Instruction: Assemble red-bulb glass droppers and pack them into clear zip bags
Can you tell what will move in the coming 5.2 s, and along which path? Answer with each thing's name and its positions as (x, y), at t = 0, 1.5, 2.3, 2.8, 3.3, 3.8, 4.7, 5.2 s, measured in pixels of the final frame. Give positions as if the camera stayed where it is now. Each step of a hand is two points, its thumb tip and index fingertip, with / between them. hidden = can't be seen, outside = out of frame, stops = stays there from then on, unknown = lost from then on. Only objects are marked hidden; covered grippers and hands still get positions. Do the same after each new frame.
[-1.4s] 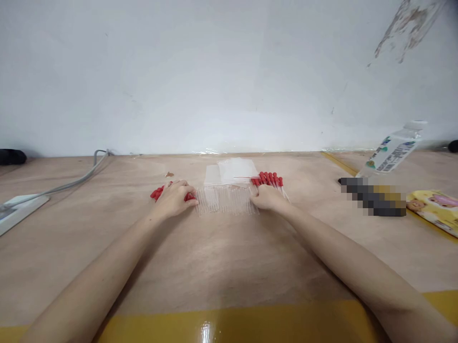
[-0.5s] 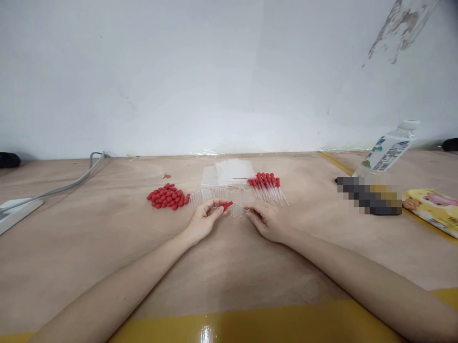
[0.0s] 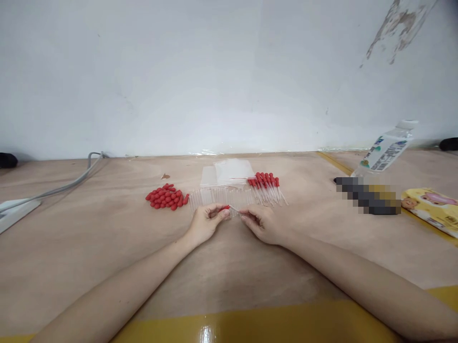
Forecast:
red rubber bulb: (224, 208) (225, 219) (226, 221) (249, 183) hidden hidden hidden hidden
clear glass dropper tube: (241, 214) (242, 218) (243, 220) (262, 192) hidden hidden hidden hidden
red rubber bulb: (186, 199) (186, 199) (186, 199) (186, 199) (186, 199) (186, 199) (187, 194) (222, 206)
clear glass dropper tube: hidden hidden hidden hidden hidden hidden (251, 190) (241, 209)
left hand: (231, 212)/(231, 208) (232, 222)/(235, 220) (232, 224)/(235, 222) (229, 224)/(232, 206) (228, 224)/(234, 214) (228, 222)/(232, 216) (186, 195)/(184, 198) (220, 209)/(221, 209)
right hand: (243, 217)/(238, 216) (241, 218)/(241, 222) (244, 219)/(244, 222) (259, 196)/(263, 203) (261, 185)/(266, 193) (250, 192)/(257, 196) (252, 193)/(256, 199) (245, 213)/(240, 211)

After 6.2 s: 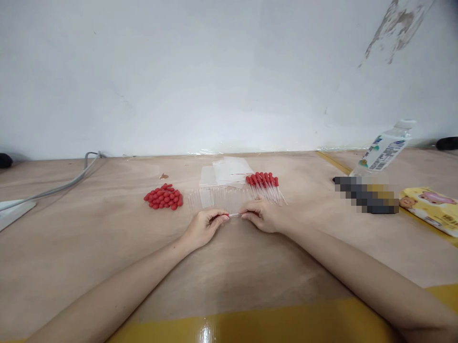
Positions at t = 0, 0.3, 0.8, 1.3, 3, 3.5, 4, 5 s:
clear glass dropper tube: hidden hidden hidden hidden hidden (251, 193) (244, 199) (239, 210)
left hand: (227, 217)/(230, 219) (230, 219)/(232, 220) (229, 221)/(230, 218) (229, 222)/(231, 220) (189, 191)/(185, 190) (180, 187)/(176, 190) (223, 203)/(218, 202) (226, 207)/(227, 204)
right hand: (244, 215)/(241, 218) (245, 214)/(243, 217) (243, 217)/(241, 219) (237, 218)/(237, 223) (250, 201)/(255, 209) (253, 196)/(251, 196) (246, 204)/(241, 202) (239, 213)/(236, 215)

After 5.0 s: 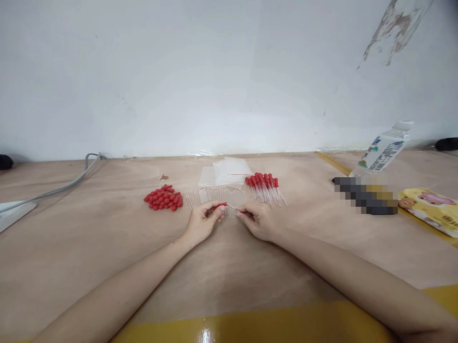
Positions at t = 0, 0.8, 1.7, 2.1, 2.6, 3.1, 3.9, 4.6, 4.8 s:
red rubber bulb: (221, 205) (223, 213) (224, 220) (245, 184) (275, 182) hidden hidden hidden hidden
clear glass dropper tube: (238, 211) (241, 211) (241, 219) (257, 197) hidden hidden hidden hidden hidden
red rubber bulb: hidden hidden hidden hidden hidden hidden (177, 194) (190, 187) (213, 204)
left hand: (225, 208)/(227, 205) (229, 218)/(231, 213) (230, 222)/(234, 219) (221, 215)/(224, 201) (222, 216)/(226, 205) (222, 216)/(226, 205) (182, 194)/(176, 197) (196, 189)/(195, 191) (215, 202)/(214, 196)
right hand: (239, 214)/(236, 216) (244, 212)/(240, 214) (237, 217)/(241, 224) (256, 197)/(257, 203) (268, 185)/(273, 192) (248, 203)/(254, 208) (250, 201)/(254, 204) (253, 203)/(250, 202) (251, 205)/(244, 201)

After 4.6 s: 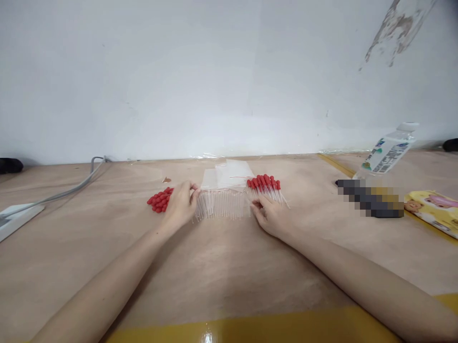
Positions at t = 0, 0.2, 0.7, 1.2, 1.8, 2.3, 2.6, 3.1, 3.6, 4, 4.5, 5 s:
red rubber bulb: (192, 190) (216, 206) (222, 209) (224, 216) (222, 217) (223, 222) (223, 223) (238, 197) (265, 181) hidden hidden hidden
clear glass dropper tube: (252, 202) (248, 202) (242, 210) (241, 217) (241, 215) (241, 221) (240, 222) (255, 201) hidden hidden hidden hidden
left hand: (199, 191)/(198, 194) (218, 205)/(217, 199) (226, 213)/(226, 211) (226, 218)/(230, 217) (228, 220)/(230, 216) (231, 225)/(232, 222) (230, 226)/(232, 222) (226, 219)/(227, 205) (224, 219)/(227, 206) (223, 218)/(228, 205) (200, 197)/(198, 191) (178, 198)/(174, 201)
right hand: (255, 206)/(252, 204) (253, 208)/(247, 204) (245, 214)/(241, 214) (243, 218)/(241, 221) (245, 216)/(243, 216) (242, 221)/(241, 223) (239, 221)/(241, 226) (255, 199)/(255, 204) (265, 184)/(268, 191) (258, 185)/(263, 192) (253, 204)/(256, 208) (253, 198)/(254, 196)

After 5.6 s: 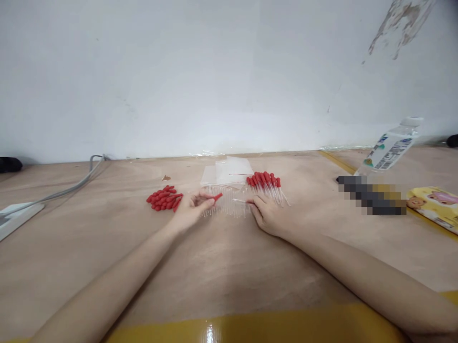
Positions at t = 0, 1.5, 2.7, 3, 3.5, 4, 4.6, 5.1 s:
red rubber bulb: (216, 197) (225, 222) (222, 217) (234, 199) (267, 177) hidden hidden hidden
clear glass dropper tube: (245, 201) (243, 219) (240, 215) (251, 203) hidden hidden hidden hidden
left hand: (215, 199)/(212, 198) (231, 223)/(232, 222) (229, 220)/(230, 217) (226, 217)/(227, 203) (225, 218)/(229, 206) unknown
right hand: (253, 206)/(245, 204) (245, 219)/(246, 222) (238, 216)/(240, 221) (252, 202)/(252, 208) (265, 185)/(271, 193) (258, 186)/(266, 193) (253, 201)/(257, 208) (253, 196)/(256, 198)

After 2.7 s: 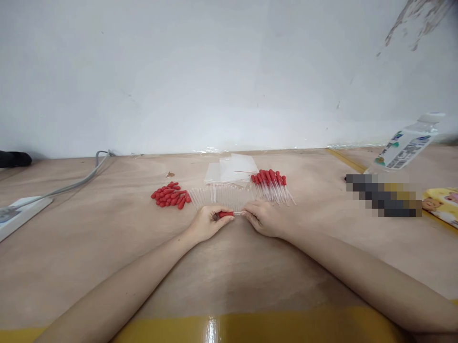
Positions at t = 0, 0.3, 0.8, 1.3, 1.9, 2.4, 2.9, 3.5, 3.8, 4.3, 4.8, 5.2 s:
red rubber bulb: (225, 214) (238, 197) (272, 175) hidden hidden hidden hidden hidden hidden hidden hidden hidden
clear glass dropper tube: (244, 212) (255, 201) hidden hidden hidden hidden hidden hidden hidden hidden hidden hidden
red rubber bulb: hidden hidden hidden hidden hidden hidden (225, 200) (225, 202) (223, 203) (226, 206) (230, 214) (226, 206)
clear glass dropper tube: hidden hidden hidden hidden hidden (255, 190) (251, 198) (245, 204) (243, 207) (242, 212) (246, 213) (245, 205)
left hand: (233, 217)/(234, 214) (229, 215)/(231, 200) (229, 215)/(233, 204) unknown
right hand: (242, 213)/(244, 218) (256, 200)/(256, 206) (270, 183)/(276, 190) (262, 184)/(270, 191) (257, 199)/(261, 206) (258, 194)/(260, 196) (253, 202)/(248, 201) (248, 209)/(244, 207) (245, 212)/(243, 211) (243, 215)/(242, 218) (248, 214)/(245, 217) (249, 206)/(245, 207)

